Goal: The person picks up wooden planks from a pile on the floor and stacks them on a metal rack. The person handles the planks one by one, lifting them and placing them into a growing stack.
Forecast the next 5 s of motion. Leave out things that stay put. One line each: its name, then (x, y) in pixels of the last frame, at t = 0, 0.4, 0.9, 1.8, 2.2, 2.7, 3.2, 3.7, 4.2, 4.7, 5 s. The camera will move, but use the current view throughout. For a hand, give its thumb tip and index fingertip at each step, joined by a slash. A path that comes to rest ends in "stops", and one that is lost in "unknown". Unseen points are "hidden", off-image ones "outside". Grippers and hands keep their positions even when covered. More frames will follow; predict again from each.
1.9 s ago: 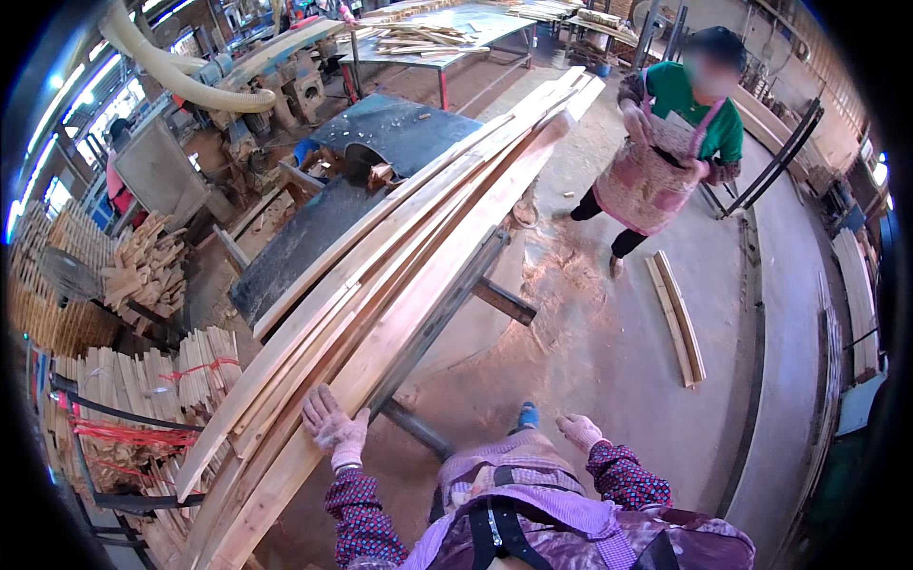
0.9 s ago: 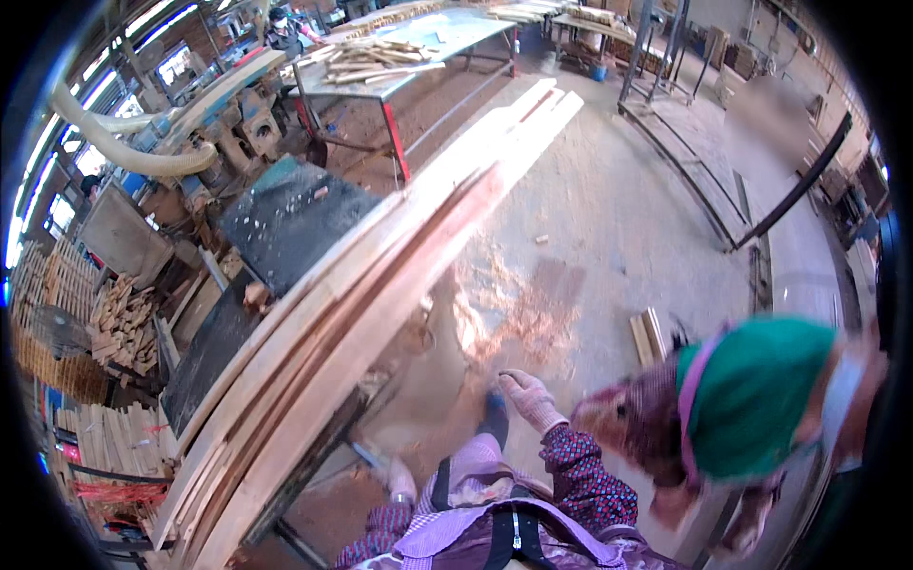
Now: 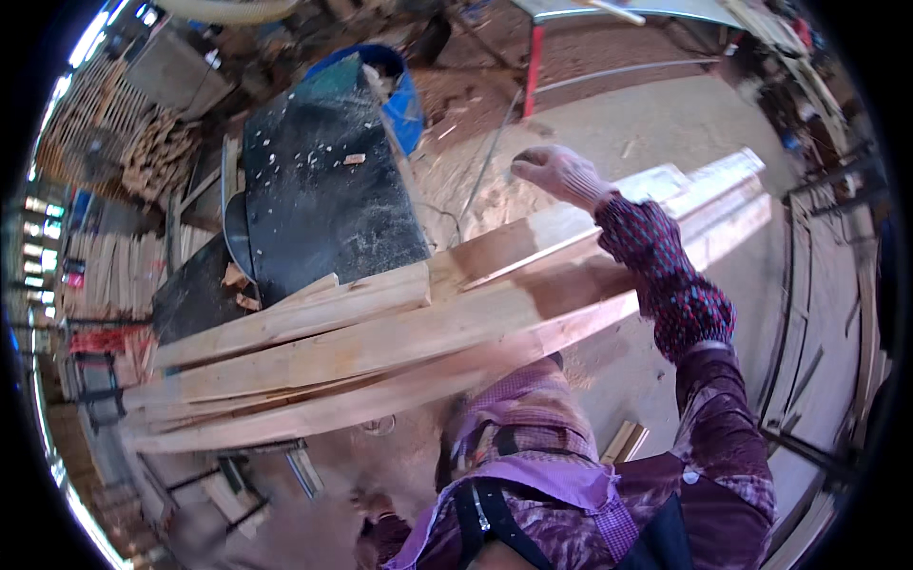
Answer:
narrow medium-length wooden plank: (292, 318) (292, 318) (292, 318) (292, 318) (292, 318) (251, 349) (295, 429) (301, 468) (305, 549) (260, 564) (201, 536)
left hand: (382, 487)/(352, 494) (481, 508)/(471, 523) (549, 516)/(546, 517) (531, 499)/(517, 500) (516, 491)/(514, 485) (430, 487)/(422, 480) (260, 444)/(281, 416) (332, 489)/(352, 470) (339, 558)/(359, 526) (293, 531)/(315, 523) (234, 490)/(246, 497)
right hand: (516, 167)/(521, 162) (446, 247)/(467, 251) (467, 269)/(478, 269) (477, 265)/(485, 259) (438, 258)/(427, 236) (404, 334)/(364, 278) (491, 522)/(473, 471) (464, 556)/(460, 497) outside outside outside/(261, 553)

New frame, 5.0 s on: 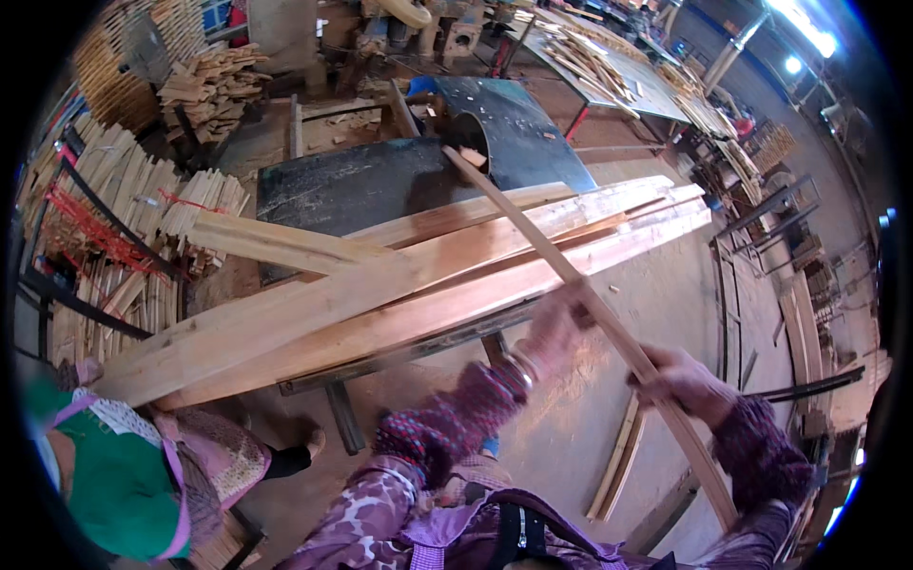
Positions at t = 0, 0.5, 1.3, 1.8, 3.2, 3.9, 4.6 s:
narrow medium-length wooden plank: (599, 313) (507, 324) (485, 277) (439, 248) (602, 235) (651, 172) (560, 115)
wide medium-length wooden plank: hidden (362, 302) (362, 302) (362, 302) (466, 228) (518, 236) (524, 229)
left hand: (575, 276)/(581, 288) (504, 305)/(522, 309) (485, 225)/(497, 236) (476, 263)/(497, 271) (466, 217)/(431, 189) (477, 278)/(453, 244) (602, 328)/(579, 332)
right hand: (637, 384)/(617, 355) (553, 451)/(566, 381) (499, 328)/(509, 311) (499, 401)/(534, 335) (628, 343)/(638, 283) (672, 237)/(675, 201) (581, 141)/(571, 115)

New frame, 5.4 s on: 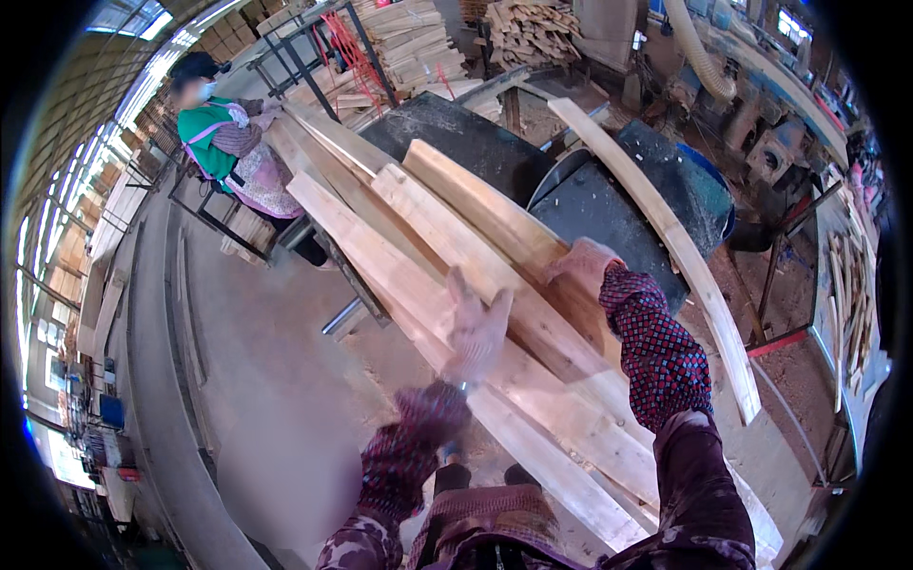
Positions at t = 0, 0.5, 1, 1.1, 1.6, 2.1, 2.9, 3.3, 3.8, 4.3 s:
bunch of short wooden boards: (492, 214) (571, 250) (706, 246) (697, 227) (703, 231) stops
wide medium-length wooden plank: (506, 292) (522, 304) (522, 319) (522, 311) (509, 375) (549, 446) (572, 456) (639, 487) (639, 490) (641, 509)
short pale wooden board: hidden hidden hidden hidden (451, 336) (453, 416) (519, 492) (547, 549) (532, 533) (526, 529)
left hand: (508, 297)/(468, 274) (509, 285)/(493, 286) (484, 274)/(483, 265) (487, 267)/(488, 260) (456, 336)/(445, 312) (403, 417)/(410, 407) (431, 466)/(415, 457) (477, 567)/(494, 520) (492, 552)/(495, 522) (489, 530)/(490, 499)
right hand: (562, 275)/(573, 267) (656, 348)/(667, 340) (748, 322)/(740, 320) (740, 295)/(735, 294) (675, 450)/(695, 411) (525, 494)/(537, 465) (526, 543)/(531, 523) (560, 547)/(564, 529) (692, 401)/(687, 394) (713, 336)/(730, 307)

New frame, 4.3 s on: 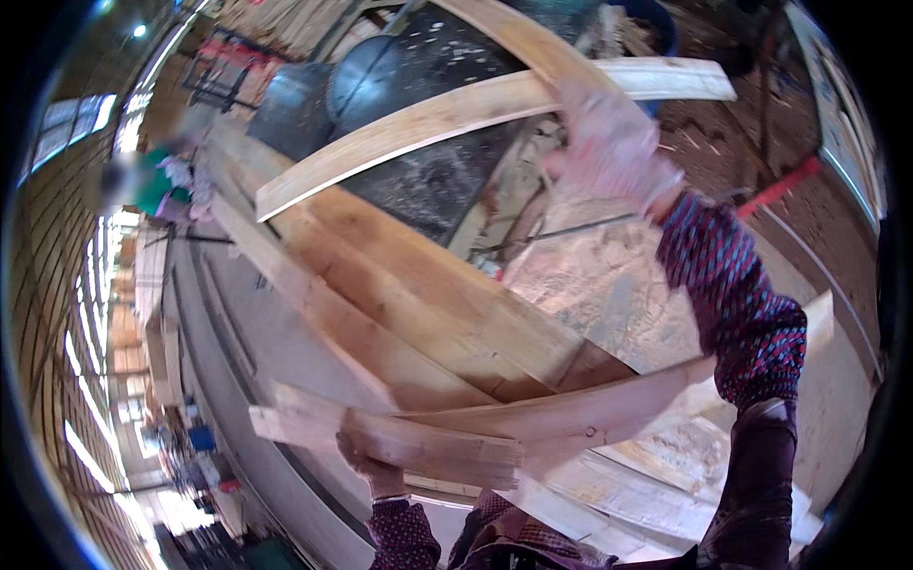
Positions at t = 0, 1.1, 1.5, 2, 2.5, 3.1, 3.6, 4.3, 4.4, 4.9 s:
narrow medium-length wooden plank: (485, 103) (489, 107) (529, 158) (449, 372) (406, 527) (419, 543) (413, 493) (457, 413) (464, 418) (464, 418)
bunch of short wooden boards: (539, 50) (556, 91) (592, 153) (490, 304) (416, 487) (370, 520) (388, 484) (438, 407) (424, 409) (424, 409)
wide medium-length wooden plank: (571, 423) (546, 398) (543, 409) (457, 421) (389, 518) (433, 543) (427, 495) (468, 411) (479, 419) (479, 419)
short pale wooden board: (397, 440) (410, 394) (417, 394) (437, 419) hidden hidden hidden hidden hidden hidden
left hand: (337, 436)/(353, 407) (394, 400)/(405, 388) (406, 400)/(418, 386) (407, 422)/(433, 397) (404, 512)/(424, 489) (404, 516)/(401, 500) (397, 474)/(415, 464) (417, 454)/(431, 452) (399, 461)/(416, 459) (353, 425)/(366, 408)
right hand: (549, 162)/(573, 111) (611, 199)/(617, 122) (672, 279)/(667, 200) (647, 478)/(651, 388) outside outside/(420, 558) (421, 527)/(435, 499) (466, 434)/(479, 421) (450, 462)/(460, 451) (533, 503)/(580, 481)

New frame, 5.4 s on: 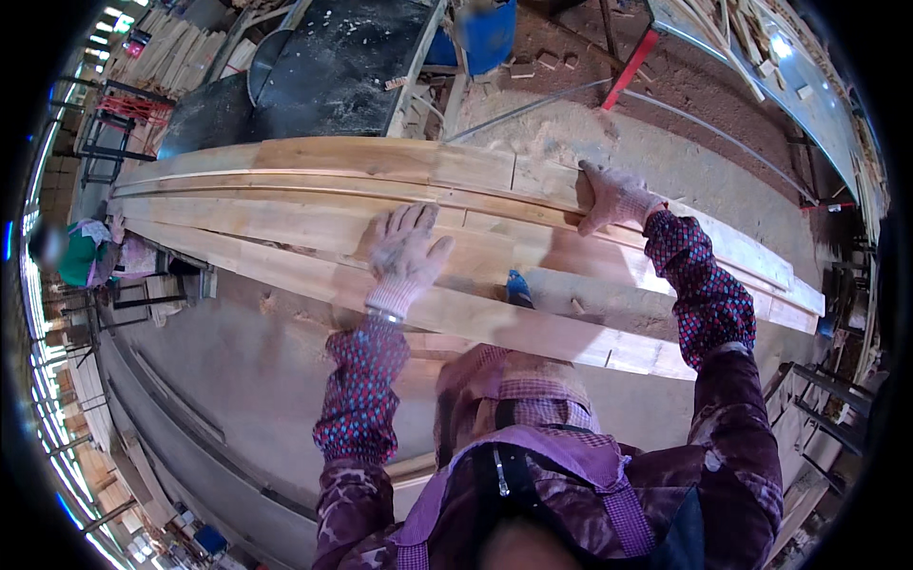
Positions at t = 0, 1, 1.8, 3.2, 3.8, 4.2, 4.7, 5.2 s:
bundle of long wooden planks: (456, 197) (353, 191) (323, 168) (311, 188) (287, 143) (291, 127) (331, 134) (333, 133)
left hand: (443, 241)/(426, 211) (473, 256)/(439, 220) (359, 213)/(338, 175) (490, 248)/(478, 250) (318, 165)/(317, 167) (357, 142)/(366, 153) (359, 125)/(353, 145) (334, 131)/(335, 133)
right hand: (588, 228)/(588, 175) (588, 229)/(579, 226) (449, 160)/(468, 164) (534, 259)/(536, 251) (391, 174)/(419, 186) (316, 135)/(350, 134) (454, 166)/(469, 112) (520, 187)/(541, 180)

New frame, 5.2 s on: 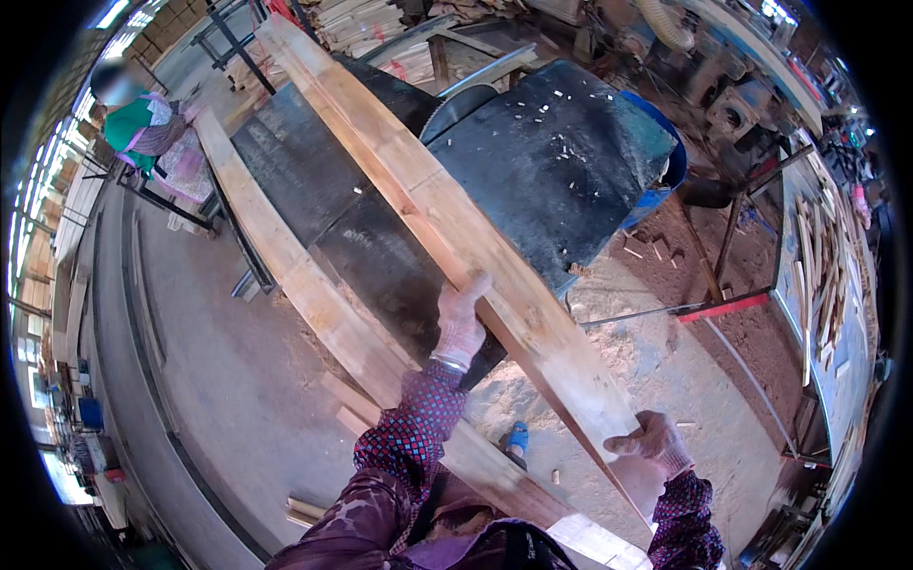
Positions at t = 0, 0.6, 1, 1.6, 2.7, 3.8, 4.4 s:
bundle of long wooden planks: (478, 271) (463, 261) (463, 258) (453, 253) (413, 233) (388, 179) (390, 187)
left hand: (483, 276)/(476, 265) (491, 259)/(436, 252) (511, 276)/(456, 259) (488, 225)/(411, 218) (407, 274)/(426, 261) (367, 187)/(379, 126) (382, 213)/(394, 159)
right hand: (611, 446)/(623, 434) (607, 425)/(591, 429) (591, 412)/(573, 413) (566, 442)/(564, 412) (559, 456)/(607, 416) (502, 334)/(544, 311) (499, 307)/(521, 277)

